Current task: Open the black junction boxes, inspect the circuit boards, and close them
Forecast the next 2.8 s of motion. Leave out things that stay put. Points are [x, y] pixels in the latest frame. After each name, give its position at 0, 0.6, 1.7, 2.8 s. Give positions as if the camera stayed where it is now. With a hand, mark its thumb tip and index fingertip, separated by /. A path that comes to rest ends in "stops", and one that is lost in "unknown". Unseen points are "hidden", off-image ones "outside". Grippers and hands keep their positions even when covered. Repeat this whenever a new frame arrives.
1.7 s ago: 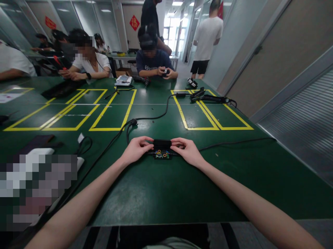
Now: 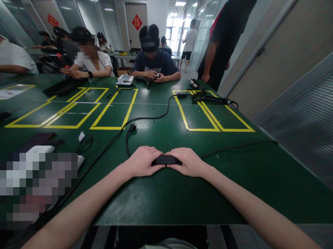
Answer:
black junction box base: [166, 161] [165, 160] [166, 157] [174, 147]
black junction box lid: [166, 158] [165, 158] [166, 154] [174, 145]
left hand: [164, 166]/[161, 161] [166, 164]/[162, 158] [165, 160]/[161, 155] [162, 155]/[166, 142]
right hand: [167, 165]/[165, 160] [167, 163]/[162, 156] [168, 160]/[165, 154] [178, 151]/[172, 140]

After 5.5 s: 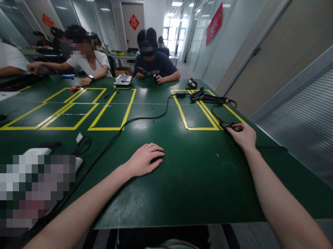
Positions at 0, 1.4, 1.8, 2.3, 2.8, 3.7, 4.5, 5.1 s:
black junction box base: [233, 129] hidden [168, 170] [165, 177] [166, 164] stops
black junction box lid: hidden hidden [166, 150] [165, 146] [164, 143] stops
green circuit board with black power cord: [234, 128] hidden [168, 161] [166, 164] [164, 160] [165, 156] [164, 157] [164, 154]
left hand: [162, 160]/[165, 158] [161, 160]/[165, 158] [166, 166]/[166, 156] [165, 170]/[167, 157] [165, 168]/[164, 158] [162, 158]/[164, 153] [154, 157]/[156, 155] [154, 155]/[154, 155]

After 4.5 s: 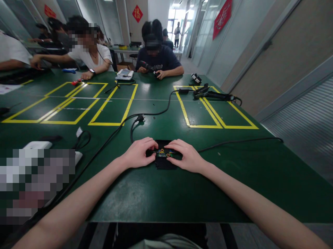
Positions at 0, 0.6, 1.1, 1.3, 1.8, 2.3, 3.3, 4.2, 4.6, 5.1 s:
black junction box base: [166, 165] [166, 165] [166, 165] [166, 165] [166, 165] [167, 157] stops
green circuit board with black power cord: [163, 154] [164, 150] [165, 145] [165, 147] [166, 155] stops
left hand: [153, 154]/[156, 152] [153, 151]/[154, 151] [154, 145]/[155, 146] [155, 146]/[154, 150] [157, 154]/[154, 156] [155, 154]/[154, 154] [157, 153]/[155, 156] [156, 146]/[158, 140] [158, 146]/[158, 142] [158, 145]/[158, 145]
right hand: [168, 158]/[163, 150] [172, 151]/[168, 146] [177, 145]/[176, 147] [178, 147]/[178, 151] [177, 151]/[177, 155] [177, 154]/[175, 156] [175, 151]/[177, 156] [173, 144]/[172, 141] [172, 146]/[172, 142] [174, 154]/[173, 150]

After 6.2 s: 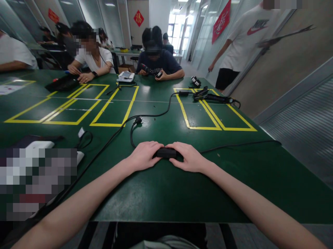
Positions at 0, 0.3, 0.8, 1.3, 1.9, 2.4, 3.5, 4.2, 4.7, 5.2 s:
black junction box base: [166, 156] [167, 157] [163, 153] [166, 154] [164, 156] [169, 159] [173, 159] [236, 113] [234, 127] hidden
black junction box lid: [166, 151] [167, 154] [162, 151] [166, 151] [164, 154] [169, 156] [173, 156] [236, 111] [234, 125] hidden
left hand: [160, 157]/[163, 150] [163, 160]/[163, 155] [167, 155]/[157, 158] [166, 159]/[161, 153] [168, 160]/[161, 157] [168, 166]/[169, 149] [168, 161]/[165, 154] [163, 153]/[168, 150] [161, 152]/[168, 144] [161, 153]/[168, 138]
right hand: [170, 160]/[165, 150] [168, 160]/[165, 153] [169, 159]/[162, 149] [168, 157]/[165, 151] [169, 154]/[165, 152] [170, 151]/[174, 153] [172, 168]/[172, 157] [230, 117]/[240, 119] [229, 130]/[235, 127] unknown

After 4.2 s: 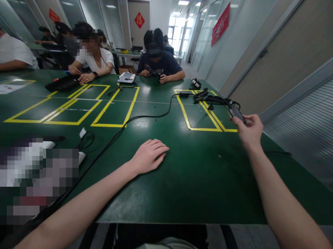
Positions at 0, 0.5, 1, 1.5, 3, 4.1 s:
black junction box base: [237, 115] [234, 129] hidden hidden [226, 132] [171, 174]
black junction box lid: [237, 113] [234, 127] hidden hidden hidden hidden
green circuit board with black power cord: hidden hidden [230, 130] hidden [229, 129] [170, 160]
left hand: [164, 153]/[169, 151] [163, 153]/[169, 144] [162, 153]/[170, 139] [164, 155]/[169, 151] [165, 156]/[168, 156] [170, 172]/[172, 157]
right hand: [231, 118]/[241, 120] [229, 131]/[235, 129] unknown

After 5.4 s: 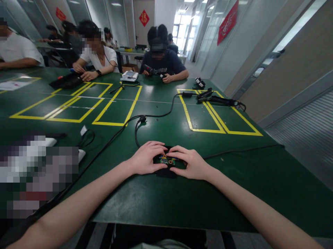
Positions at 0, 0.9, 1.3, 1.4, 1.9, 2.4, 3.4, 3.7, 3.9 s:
green circuit board with black power cord: [167, 160] [166, 155] [166, 155] [165, 154] [166, 161] [166, 157] stops
left hand: [166, 167]/[165, 159] [156, 157]/[158, 152] [155, 155]/[156, 152] [155, 153]/[153, 154] [160, 153]/[148, 160] [158, 151]/[150, 158] [159, 148]/[154, 153] [163, 149]/[155, 149] [162, 148]/[155, 147]
right hand: [171, 167]/[166, 158] [172, 160]/[165, 152] [177, 156]/[175, 151] [179, 153]/[180, 155] [181, 152]/[184, 162] [180, 153]/[180, 158] [177, 154]/[178, 158] [178, 152]/[175, 144] [178, 151]/[174, 140]

